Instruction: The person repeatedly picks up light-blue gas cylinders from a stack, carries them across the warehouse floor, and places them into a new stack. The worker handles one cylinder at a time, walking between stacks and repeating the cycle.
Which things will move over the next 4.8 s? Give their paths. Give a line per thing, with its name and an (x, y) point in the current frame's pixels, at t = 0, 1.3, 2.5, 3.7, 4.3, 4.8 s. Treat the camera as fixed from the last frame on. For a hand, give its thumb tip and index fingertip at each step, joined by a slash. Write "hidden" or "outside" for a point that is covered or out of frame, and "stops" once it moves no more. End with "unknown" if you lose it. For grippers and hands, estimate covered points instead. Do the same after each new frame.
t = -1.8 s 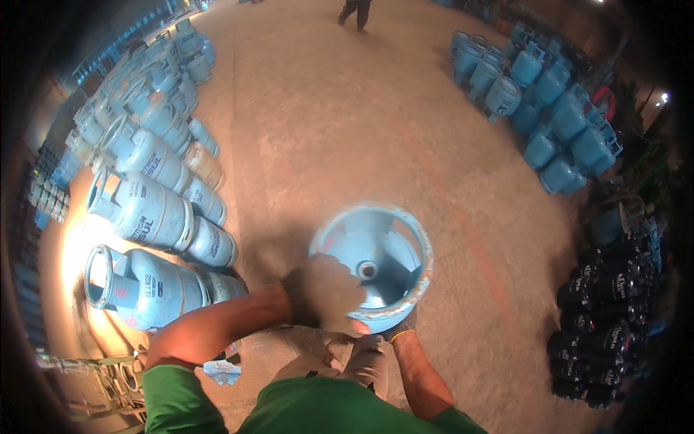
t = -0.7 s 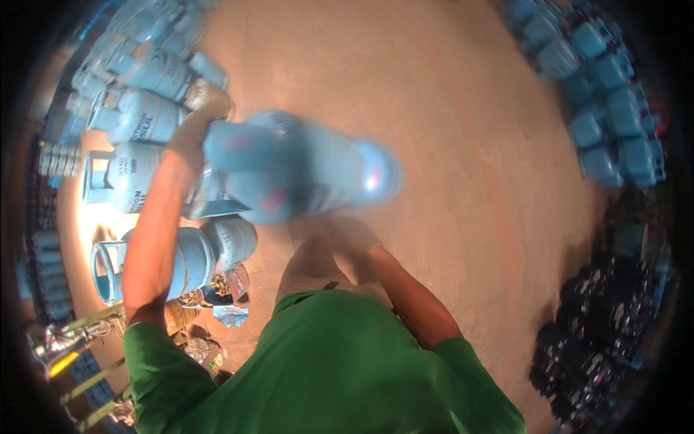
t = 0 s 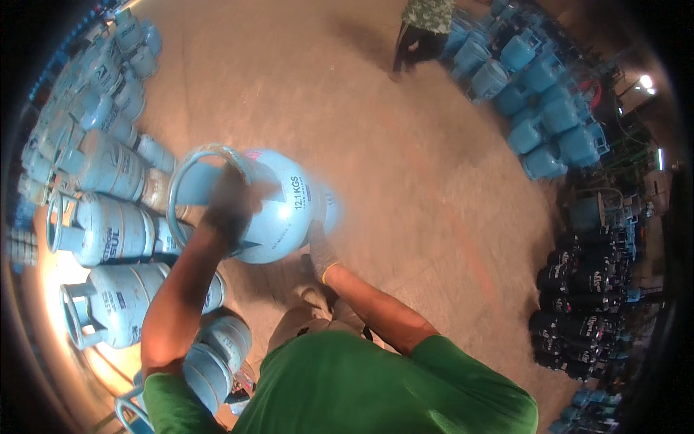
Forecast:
stacked pair of light-blue gas cylinders: (271, 204) (210, 100) (187, 49) (161, 36) (153, 27) (154, 24)
left hand: (268, 203)/(270, 187) (161, 62)/(165, 69) (156, 36)/(144, 50) (165, 13)/(163, 16) (151, 12)/(151, 16) (152, 8)/(152, 13)
right hand: (315, 220)/(303, 226) (238, 141)/(239, 134) (221, 67)/(219, 74) (194, 30)/(193, 38) (170, 26)/(177, 29) (181, 17)/(181, 22)

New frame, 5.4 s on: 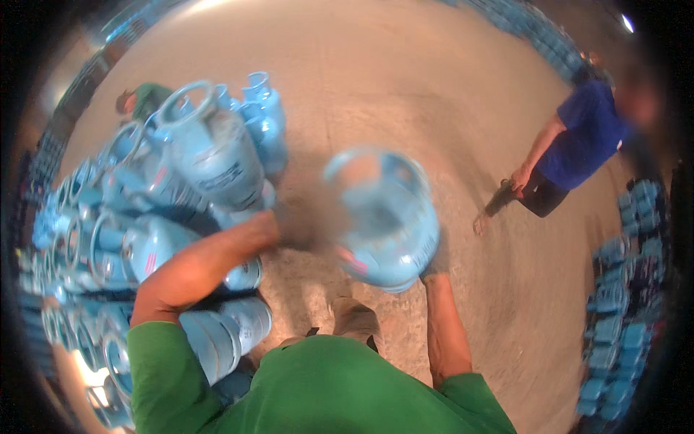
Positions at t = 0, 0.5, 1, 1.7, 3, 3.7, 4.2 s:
stacked pair of light-blue gas cylinders: (385, 226) (370, 140) (362, 115) (353, 65) (343, 11) (340, 10) (338, 8)
left hand: (352, 260)/(337, 234) (377, 121)/(363, 126) (399, 94)/(389, 98) (330, 85)/(326, 79) (344, 13)/(338, 16) outside/(339, 3) outside/(342, 2)
right hand: (435, 227)/(419, 220) (397, 203)/(395, 211) (388, 122)/(403, 122) (348, 43)/(352, 42) (352, 7)/(350, 3) (368, 21)/(369, 25) outside

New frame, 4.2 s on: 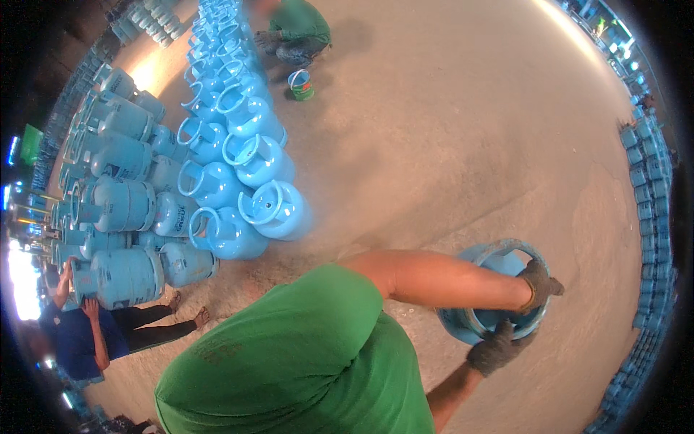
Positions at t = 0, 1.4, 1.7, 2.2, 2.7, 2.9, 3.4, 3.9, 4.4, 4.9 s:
stacked pair of light-blue gas cylinders: (490, 291) (600, 149) (614, 141) (617, 150) (626, 136) (625, 128) (629, 116) (633, 117) (636, 112) (636, 112)
left hand: (538, 300)/(535, 276) (623, 161)/(615, 163) (605, 128)/(604, 126) (629, 150)/(627, 152) (636, 145)/(632, 147) (635, 132)/(631, 135) (624, 115)/(622, 114) (643, 129)/(641, 133) (633, 105)/(632, 105) (639, 114)/(635, 114)
right hand: (503, 324)/(530, 319) (608, 152)/(617, 163) (626, 148)/(625, 148) (612, 181)/(606, 189) (628, 132)/(633, 142) (631, 125)/(636, 129) (633, 117)/(632, 117) (636, 118)/(640, 129) (640, 113)/(640, 116) (636, 116)/(638, 120)

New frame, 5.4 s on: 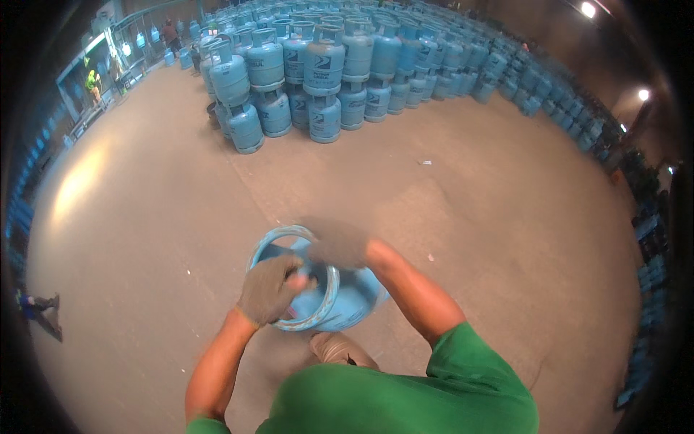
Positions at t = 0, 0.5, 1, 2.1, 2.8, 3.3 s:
stacked pair of light-blue gas cylinders: (325, 284) (279, 188) (246, 121) (259, 77) (291, 71) (288, 83)
left hand: (311, 283)/(297, 268) (273, 206)/(257, 214) (267, 104)/(271, 111) (254, 48)/(250, 55) (291, 45)/(287, 46) (263, 163)/(261, 167)
right hand: (312, 257)/(299, 231) (308, 175)/(316, 170) (250, 107)/(262, 95) (324, 180)/(335, 186) (307, 193)/(312, 207) (249, 261)/(243, 269)

